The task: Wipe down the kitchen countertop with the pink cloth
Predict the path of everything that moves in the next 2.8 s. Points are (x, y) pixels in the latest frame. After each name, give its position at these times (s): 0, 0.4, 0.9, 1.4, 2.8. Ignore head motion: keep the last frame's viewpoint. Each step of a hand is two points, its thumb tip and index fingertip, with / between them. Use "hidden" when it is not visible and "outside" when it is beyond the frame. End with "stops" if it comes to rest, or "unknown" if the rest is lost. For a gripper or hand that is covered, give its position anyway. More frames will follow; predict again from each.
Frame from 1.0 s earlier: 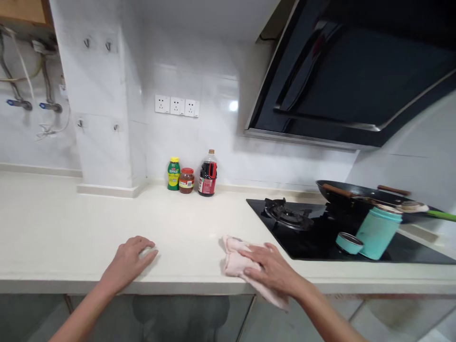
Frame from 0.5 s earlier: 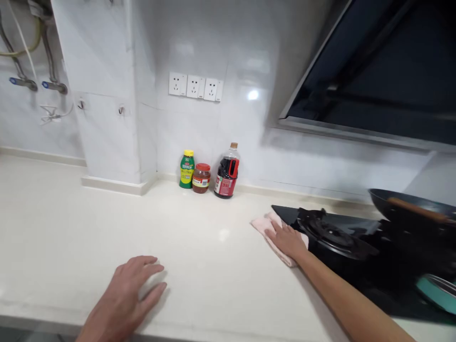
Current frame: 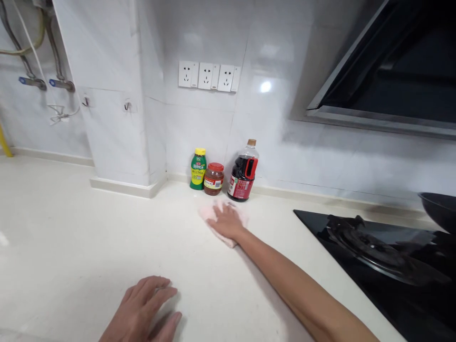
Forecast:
pink cloth: (224, 224) (204, 256) (300, 251) (215, 326) outside
right hand: (207, 220)/(214, 208) (202, 263)/(196, 243) (281, 247)/(285, 233) outside/(204, 302) outside

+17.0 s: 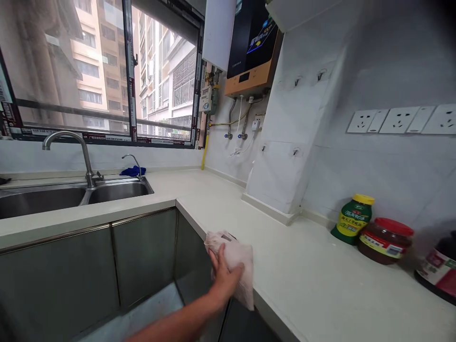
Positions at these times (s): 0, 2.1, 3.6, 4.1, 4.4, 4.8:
pink cloth: (233, 265) outside outside (250, 277) (269, 265) (334, 300)
left hand: (239, 266)/(223, 247) outside outside (255, 272)/(258, 253) (281, 262)/(276, 247) (391, 329)/(364, 302)

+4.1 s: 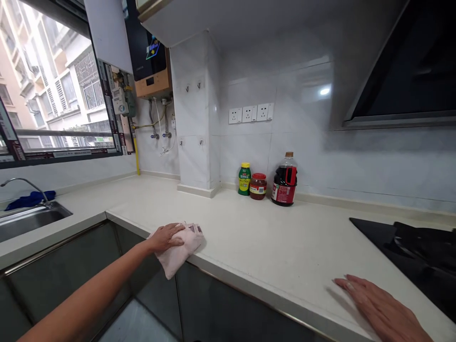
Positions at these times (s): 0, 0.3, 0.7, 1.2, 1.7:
pink cloth: (180, 248) (194, 233) (229, 234) (293, 281) (279, 278)
left hand: (182, 242)/(185, 228) (200, 226)/(198, 219) (249, 233)/(243, 227) (337, 325)/(332, 288) (212, 243)/(213, 232)

